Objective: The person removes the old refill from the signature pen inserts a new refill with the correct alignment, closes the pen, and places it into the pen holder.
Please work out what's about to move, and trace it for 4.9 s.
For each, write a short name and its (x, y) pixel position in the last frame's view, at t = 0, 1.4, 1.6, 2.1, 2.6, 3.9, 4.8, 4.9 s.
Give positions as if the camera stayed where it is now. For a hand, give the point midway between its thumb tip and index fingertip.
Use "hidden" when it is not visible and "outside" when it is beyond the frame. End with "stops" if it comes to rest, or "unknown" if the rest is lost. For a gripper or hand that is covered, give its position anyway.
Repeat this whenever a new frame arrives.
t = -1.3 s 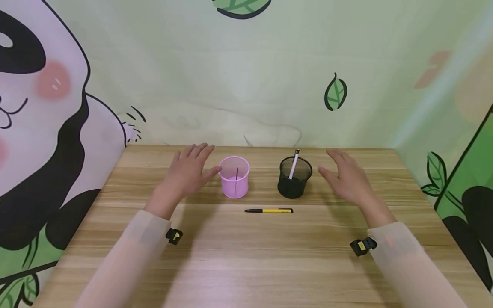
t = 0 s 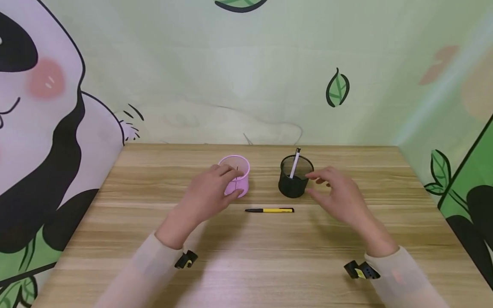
left hand: (240, 182) (258, 206) (258, 206) (258, 206) (257, 206) (260, 205) (267, 204) (267, 204)
right hand: (299, 182) (284, 205) (283, 206) (281, 207) (281, 207) (278, 205) stops

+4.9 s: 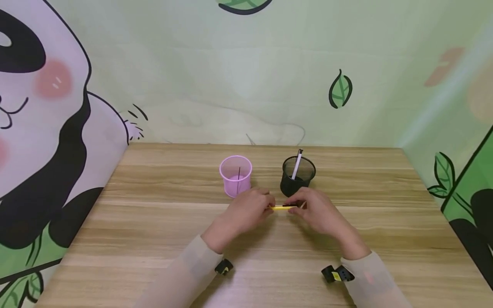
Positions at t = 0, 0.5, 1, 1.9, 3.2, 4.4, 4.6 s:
yellow and black pen: (278, 208) (277, 207) (277, 206) (279, 201) (279, 200) (268, 199) (269, 199)
left hand: (269, 204) (267, 204) (266, 203) (271, 202) (275, 201) (263, 196) (262, 195)
right hand: (280, 203) (283, 202) (284, 200) (279, 204) (271, 212) (276, 205) (277, 205)

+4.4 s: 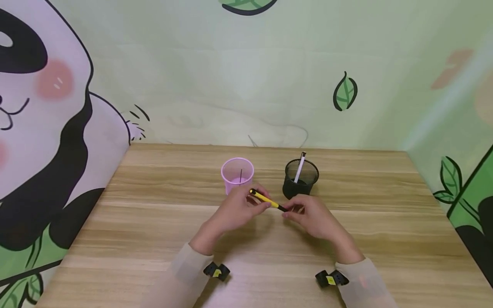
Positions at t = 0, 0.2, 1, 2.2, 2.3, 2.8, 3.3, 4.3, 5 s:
right hand: (278, 209) (279, 208) (285, 204) stops

